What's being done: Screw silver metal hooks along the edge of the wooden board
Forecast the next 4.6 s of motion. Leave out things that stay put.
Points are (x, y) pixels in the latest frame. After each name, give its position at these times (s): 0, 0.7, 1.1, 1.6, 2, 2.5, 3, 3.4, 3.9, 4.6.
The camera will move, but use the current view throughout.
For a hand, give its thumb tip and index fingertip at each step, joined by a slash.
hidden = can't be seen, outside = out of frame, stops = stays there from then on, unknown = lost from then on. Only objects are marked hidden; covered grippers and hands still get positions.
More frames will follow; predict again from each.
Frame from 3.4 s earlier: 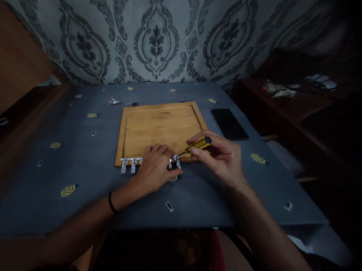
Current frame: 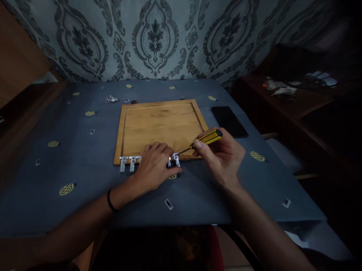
yellow and black screwdriver: (201, 142) (197, 144) (195, 145) (203, 142) (198, 143) (192, 146) (194, 146) (196, 144) (202, 139) (197, 141)
right hand: (190, 139)/(198, 145) (184, 143)/(190, 143) (184, 148)/(189, 149) (191, 140)/(200, 146) (186, 141)/(197, 148) (182, 149)/(186, 148) (184, 149)/(185, 150) (183, 144)/(194, 150) (191, 137)/(193, 140) (186, 140)/(189, 143)

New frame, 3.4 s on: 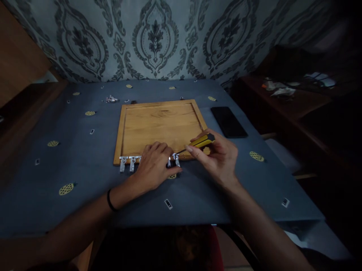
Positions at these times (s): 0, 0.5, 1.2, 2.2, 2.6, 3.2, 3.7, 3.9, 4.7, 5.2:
right hand: (183, 144)/(194, 150) (191, 137)/(193, 140) (186, 140)/(189, 143) (178, 147)/(192, 152) (182, 144)/(194, 150) (185, 141)/(197, 151) (181, 144)/(192, 149) (183, 143)/(186, 142) (186, 147)/(186, 149) (185, 145)/(185, 147)

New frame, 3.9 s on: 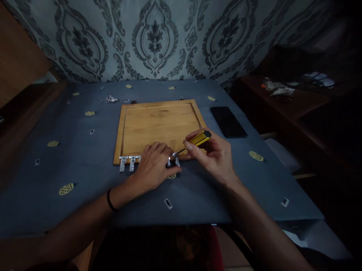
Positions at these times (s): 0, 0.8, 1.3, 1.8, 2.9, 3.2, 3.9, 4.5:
yellow and black screwdriver: (193, 142) (195, 144) (195, 143) (197, 141) (189, 138) (187, 138) (190, 135) (192, 134)
left hand: (179, 168)/(172, 157) (179, 169)/(172, 156) (180, 170)/(173, 157) (206, 142)/(205, 137) (192, 138)/(190, 141) (189, 137)/(199, 131) (204, 125)/(196, 135) (209, 124)/(197, 136)
right hand: (182, 142)/(185, 142) (186, 147)/(185, 149) (184, 145)/(184, 147) (188, 146)/(187, 148) (171, 169)/(173, 155) (171, 168)/(173, 158) (173, 167)/(172, 156) (177, 170)/(175, 156)

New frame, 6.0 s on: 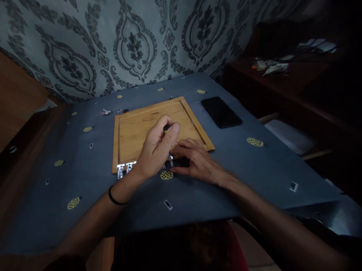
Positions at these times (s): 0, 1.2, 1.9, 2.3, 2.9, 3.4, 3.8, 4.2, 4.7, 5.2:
yellow and black screwdriver: (167, 135) hidden (161, 139) (164, 141) (163, 140) (159, 141) (152, 173) (143, 212) (146, 217) (147, 220)
left hand: (182, 122)/(175, 135) (200, 116)/(184, 132) (167, 96)/(164, 117) (173, 103)/(167, 123) (172, 104)/(165, 124) (168, 106)/(161, 124) (144, 119)/(151, 139) (154, 208)/(163, 212) (174, 233)/(178, 245) outside/(161, 256)
right hand: (170, 169)/(169, 156) (170, 168)/(168, 157) (170, 167)/(168, 156) (170, 168)/(169, 156) (171, 169)/(168, 156) (169, 170)/(167, 154) (188, 147)/(187, 147) (158, 215)/(153, 199) (151, 214)/(143, 217) (141, 220)/(141, 216)

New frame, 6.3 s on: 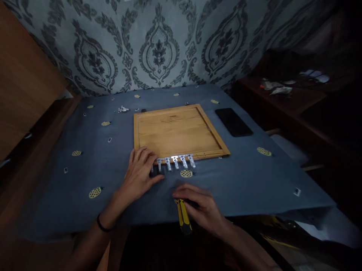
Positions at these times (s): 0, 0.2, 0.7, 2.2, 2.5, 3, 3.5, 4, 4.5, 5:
yellow and black screwdriver: (182, 209) (182, 210) (181, 211) (192, 194) (191, 187) (199, 188) (176, 144) (166, 146) (164, 144) (161, 146)
right hand: (178, 199)/(170, 198) (178, 200)/(170, 199) (179, 199)/(170, 199) (180, 192)/(174, 188) (180, 187)/(178, 193) (184, 184)/(179, 171) (163, 140)/(166, 151) (154, 143)/(160, 153) (151, 143)/(158, 151) (149, 150)/(155, 148)

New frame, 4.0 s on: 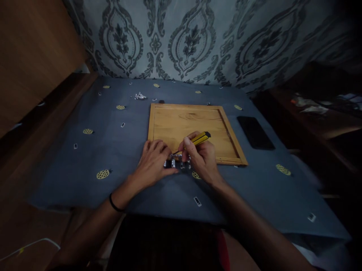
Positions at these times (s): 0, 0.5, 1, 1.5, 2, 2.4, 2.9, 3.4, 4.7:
yellow and black screwdriver: (193, 142) (190, 140) (185, 141) (183, 143) (180, 148) (180, 149) (184, 145) (176, 154) (176, 154)
right hand: (183, 137)/(181, 148) (180, 136)/(179, 146) (173, 143)/(176, 142) (173, 131)/(179, 148) (181, 115)/(188, 139) (187, 114)/(188, 142) (183, 117)/(184, 142) (190, 122)/(181, 149) (182, 124)/(186, 151)

